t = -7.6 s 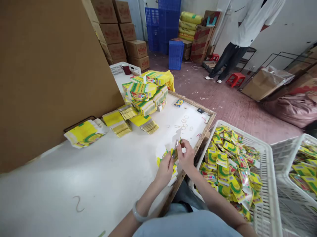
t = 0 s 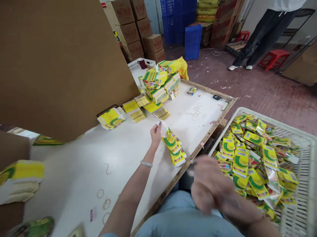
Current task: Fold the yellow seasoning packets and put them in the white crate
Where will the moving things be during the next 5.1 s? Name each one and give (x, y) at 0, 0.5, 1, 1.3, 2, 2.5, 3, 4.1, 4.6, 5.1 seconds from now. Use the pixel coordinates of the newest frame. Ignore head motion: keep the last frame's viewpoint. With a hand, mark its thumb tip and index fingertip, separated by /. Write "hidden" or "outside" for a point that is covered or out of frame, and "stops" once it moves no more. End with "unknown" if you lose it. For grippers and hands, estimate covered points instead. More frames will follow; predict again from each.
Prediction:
yellow seasoning packet: (169, 138) (178, 135) (174, 138) (174, 139) (177, 184) (178, 189) (176, 187) hidden hidden hidden
yellow seasoning packet: hidden hidden hidden hidden (177, 146) (177, 146) (177, 146) (177, 134) (187, 135) (186, 132)
left hand: (163, 121)/(159, 131) (166, 127)/(169, 128) (170, 136)/(176, 128) (168, 132)/(172, 135) (172, 166)/(176, 165) (170, 171)/(178, 171) (170, 174)/(176, 166) (168, 122)/(174, 122) (184, 145)/(175, 127) (183, 141)/(179, 126)

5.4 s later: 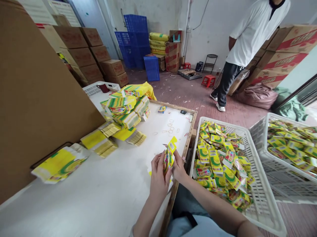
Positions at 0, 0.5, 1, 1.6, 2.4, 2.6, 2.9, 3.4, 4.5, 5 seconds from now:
yellow seasoning packet: (169, 155) (172, 155) (169, 155) (176, 211) (178, 220) (177, 219) (195, 196) hidden (219, 190) (219, 190)
yellow seasoning packet: hidden hidden hidden hidden (162, 169) (162, 169) (162, 169) (162, 169) (163, 174) (174, 211)
left hand: (167, 167)/(164, 153) (172, 167)/(165, 151) (169, 168)/(165, 153) (165, 199)/(162, 184) (169, 203)/(171, 196) (168, 206)/(168, 195) (158, 173)/(156, 166) (152, 153)/(151, 158) (160, 170)/(161, 163) (170, 208)/(172, 203)
right hand: (168, 155)/(164, 148) (168, 156)/(166, 148) (168, 155)/(164, 156) (174, 187)/(174, 184) (176, 212)/(170, 194) (177, 211)/(169, 199) (196, 178)/(192, 178) (192, 162)/(189, 157) (166, 159)/(169, 156) (175, 194)/(174, 201)

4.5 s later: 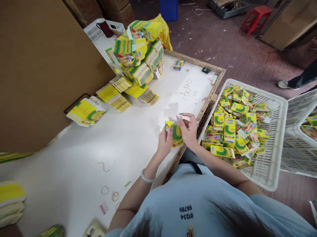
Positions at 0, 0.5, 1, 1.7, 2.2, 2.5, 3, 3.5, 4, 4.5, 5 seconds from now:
yellow seasoning packet: (175, 132) (184, 162) (185, 161) (212, 142) stops
yellow seasoning packet: hidden (171, 129) (171, 129) (171, 129) (171, 129) (167, 123) (179, 123) (178, 136) (183, 162) stops
left hand: (171, 128)/(172, 122) (177, 157)/(179, 154) (180, 151)/(181, 142) (167, 119)/(161, 112) (159, 113)/(160, 117) (157, 119)/(158, 113) (182, 137)/(174, 118) (176, 134)/(174, 127) (176, 157)/(175, 149) (176, 152)/(180, 146) (176, 153)/(180, 145)
right hand: (178, 119)/(180, 117) (183, 148)/(181, 153) (185, 159)/(179, 149) (211, 132)/(210, 127) (178, 123)/(178, 114) (165, 122)/(165, 116) (179, 119)/(173, 118) (182, 127)/(185, 122) (184, 148)/(180, 151) (183, 159)/(179, 147) (183, 157)/(178, 153)

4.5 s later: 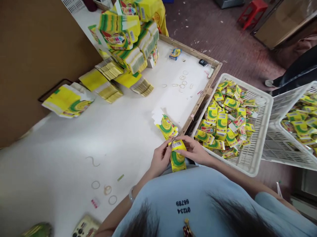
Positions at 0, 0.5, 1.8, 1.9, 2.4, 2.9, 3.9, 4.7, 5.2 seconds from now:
yellow seasoning packet: (166, 126) (166, 126) (162, 119) (165, 116) (177, 113) (172, 115) (181, 119) (172, 139) (177, 157)
left hand: (171, 145)/(175, 139) (171, 146)/(175, 138) (149, 108)/(157, 107) (160, 120)/(158, 103) (176, 129)/(174, 112) (171, 127)/(169, 113) (180, 135)/(172, 112) (165, 134)/(158, 120) (169, 148)/(171, 140)
right hand: (179, 151)/(174, 140) (178, 150)/(173, 146) (161, 118)/(159, 111) (167, 116)/(164, 110) (175, 112)/(175, 101) (173, 113)/(167, 108) unknown

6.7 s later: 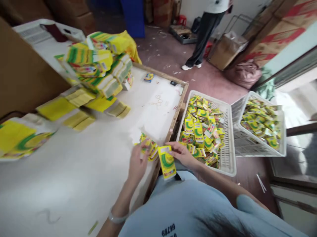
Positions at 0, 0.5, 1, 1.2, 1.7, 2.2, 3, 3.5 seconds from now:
yellow seasoning packet: (148, 145) (148, 145) (139, 140) (141, 140) (148, 149) (161, 177) (169, 173) (179, 158)
left hand: (146, 147)/(146, 141) (136, 131)/(130, 136) (127, 135)/(131, 144) (132, 142)/(134, 136) (148, 150)/(153, 143) (153, 171)/(155, 162) (162, 167)/(165, 157) (150, 147)/(147, 138)
right hand: (171, 150)/(168, 144) (196, 143)/(197, 135) (137, 143)/(138, 129) (140, 140)/(139, 134) (149, 137)/(148, 138) (158, 160)/(158, 161) (168, 172)/(161, 162) (180, 145)/(177, 144)

